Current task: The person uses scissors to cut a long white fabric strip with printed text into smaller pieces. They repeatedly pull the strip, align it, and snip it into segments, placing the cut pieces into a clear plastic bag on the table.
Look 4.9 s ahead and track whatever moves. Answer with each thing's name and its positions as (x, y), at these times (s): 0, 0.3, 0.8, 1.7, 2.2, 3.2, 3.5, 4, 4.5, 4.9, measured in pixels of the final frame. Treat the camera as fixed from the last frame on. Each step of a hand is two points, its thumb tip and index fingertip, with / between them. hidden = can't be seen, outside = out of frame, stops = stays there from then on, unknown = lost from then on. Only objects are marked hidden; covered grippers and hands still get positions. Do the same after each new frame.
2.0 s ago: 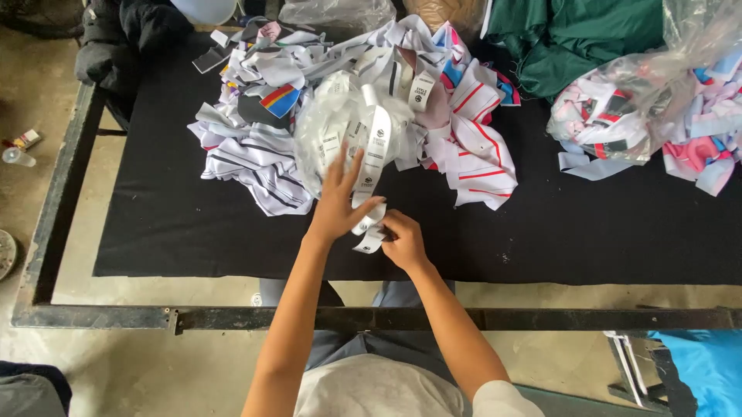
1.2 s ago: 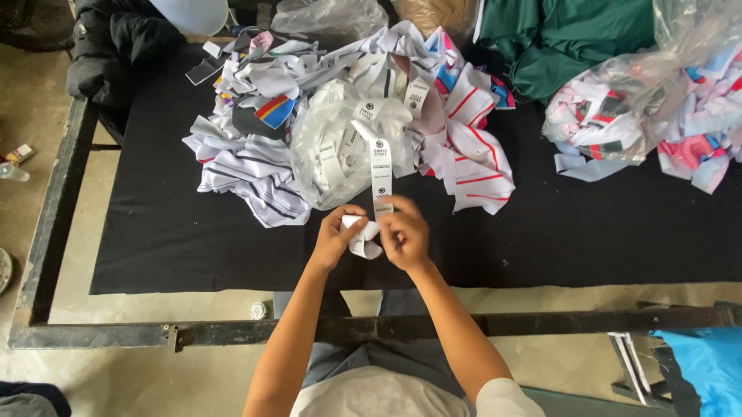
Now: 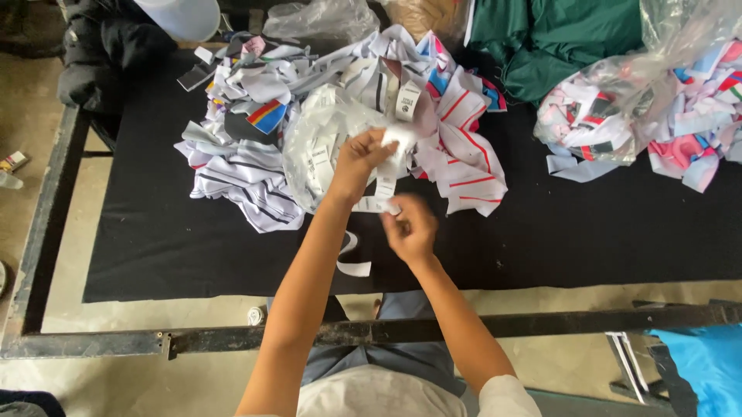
long white printed label strip: (380, 191) (405, 187) (422, 202) (380, 192) (409, 208) (399, 228) (421, 203) (435, 216) (427, 209) (412, 190)
small red-handled scissors: (440, 175) (452, 159) (511, 135) (455, 142) (428, 146) (455, 150) (462, 151) (450, 160) (437, 170) (425, 180)
left hand: (396, 143)/(394, 137) (409, 197)/(407, 187) (374, 264)/(379, 259) (391, 200)/(379, 181) (423, 252)/(409, 219) (406, 181)/(416, 179) (420, 172)/(421, 174) (416, 182)/(415, 192) (409, 154)/(419, 166) (395, 138)/(389, 149)
right hand: (385, 214)/(391, 205) (419, 150)/(427, 161) (491, 117)/(492, 121) (417, 169)/(412, 181) (402, 138)/(406, 148) (413, 156)/(438, 149) (435, 152)/(432, 153) (453, 162)/(452, 173) (405, 162)/(405, 173) (398, 178)/(409, 181)

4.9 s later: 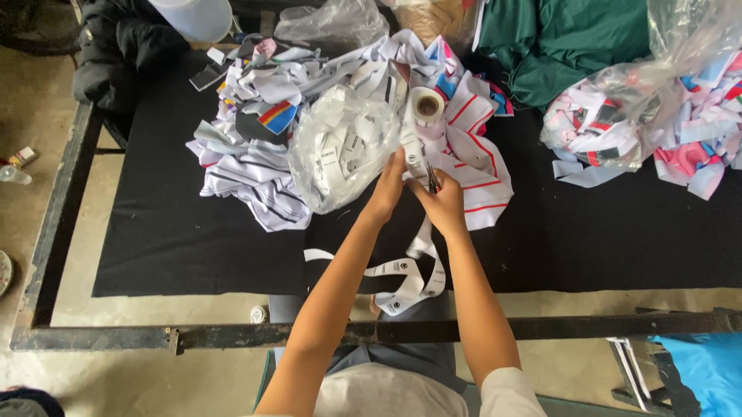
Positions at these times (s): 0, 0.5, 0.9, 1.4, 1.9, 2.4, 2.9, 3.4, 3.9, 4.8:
long white printed label strip: (420, 191) (413, 191) (399, 192) (409, 200) (389, 181) (408, 196) (407, 195) (412, 222) (418, 222) (421, 194)
small red-handled scissors: (432, 181) (454, 140) (419, 181) hidden hidden hidden hidden hidden (420, 249) (413, 231)
left hand: (405, 139)/(397, 150) (421, 195)/(415, 193) (399, 173)/(397, 184) (398, 230)/(399, 230) (363, 176)/(362, 193) (395, 226)/(392, 231) (368, 208)/(367, 218) (375, 243)/(371, 248) (396, 240)/(396, 238) (372, 218)/(373, 222)
right hand: (406, 178)/(417, 182) (420, 128)/(432, 155) (403, 169)/(397, 184) (439, 145)/(451, 163) (445, 167)/(454, 178) (417, 199)/(397, 185) (423, 224)/(415, 194) (465, 198)/(454, 185) (392, 234)/(407, 245) (489, 166)/(482, 189)

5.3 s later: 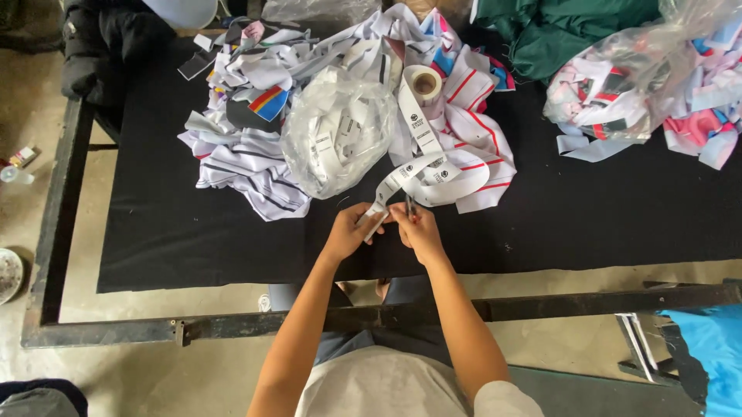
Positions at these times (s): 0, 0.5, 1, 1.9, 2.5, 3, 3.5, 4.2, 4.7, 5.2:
long white printed label strip: (408, 174) (405, 183) (405, 182) (396, 182) (392, 175) stops
small red-handled scissors: (409, 208) (424, 211) (420, 212) (415, 214) (422, 208) (397, 219) (398, 217) (395, 221) stops
left hand: (381, 215)/(384, 215) (381, 219)/(383, 213) (379, 227)/(380, 219) (378, 226)/(372, 190) (376, 222)/(378, 209) (373, 217)/(376, 202) (368, 216)/(370, 201) (379, 227)/(384, 207) stops
right hand: (393, 210)/(392, 210) (398, 211)/(409, 206) (398, 214)/(396, 195) (392, 219)/(390, 201) (417, 216)/(413, 202) (400, 224)/(398, 221) (401, 222)/(400, 219) (403, 214)/(404, 230) stops

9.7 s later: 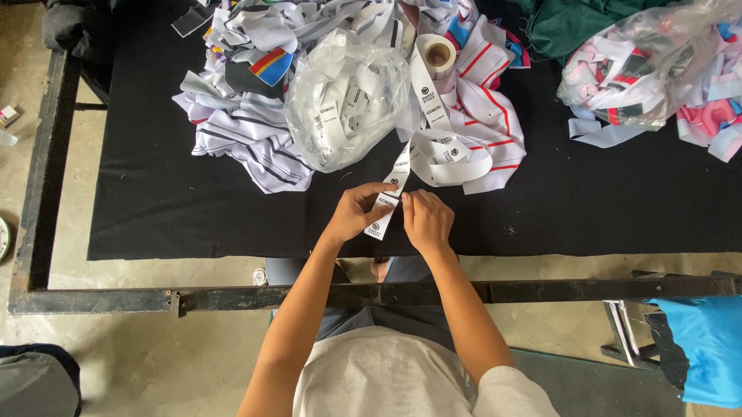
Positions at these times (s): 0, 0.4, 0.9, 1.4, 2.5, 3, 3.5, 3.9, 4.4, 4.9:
long white printed label strip: (409, 146) (408, 143) (452, 161) (452, 157) (410, 163) (400, 164) (377, 170) (348, 193) (399, 158) (450, 107)
small red-handled scissors: (399, 198) (428, 196) (446, 198) (441, 199) (405, 224) (403, 231) stops
short white printed label piece: hidden (378, 215) (383, 198) (347, 86) hidden hidden hidden hidden hidden hidden
left hand: (390, 210)/(396, 187) (384, 208)/(386, 184) (392, 202)/(387, 163) (350, 97)/(352, 74) (391, 195)/(389, 197) (382, 192)/(382, 193) (326, 192)/(329, 174) (276, 196)/(266, 157) (464, 98)/(472, 57) unknown
right hand: (404, 193)/(409, 207) (415, 195)/(413, 202) (431, 191)/(430, 165) (430, 191)/(426, 166) (389, 236)/(386, 229) (386, 242)/(387, 238) (388, 243)/(388, 241) (396, 238)/(384, 234) (397, 242)/(382, 238) (400, 243)/(384, 235)

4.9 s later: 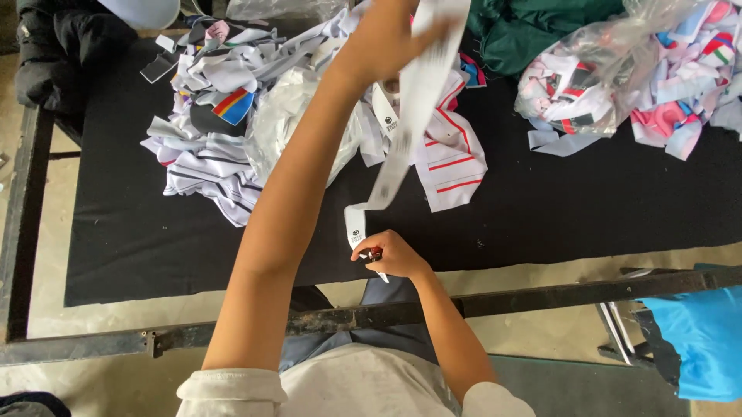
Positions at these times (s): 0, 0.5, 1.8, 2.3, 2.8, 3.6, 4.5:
long white printed label strip: (406, 133) (403, 218) (388, 196) (384, 195) (385, 194) (402, 178) (402, 161)
small red-handled scissors: (370, 255) (379, 240) (413, 184) (370, 220) (402, 201) (405, 209) (390, 191)
right hand: (370, 266)/(353, 260) (362, 243)/(353, 232) (410, 193)/(412, 180) (372, 216)/(363, 203) (403, 196)/(400, 194) (404, 197)/(405, 193) (384, 177)/(385, 178)

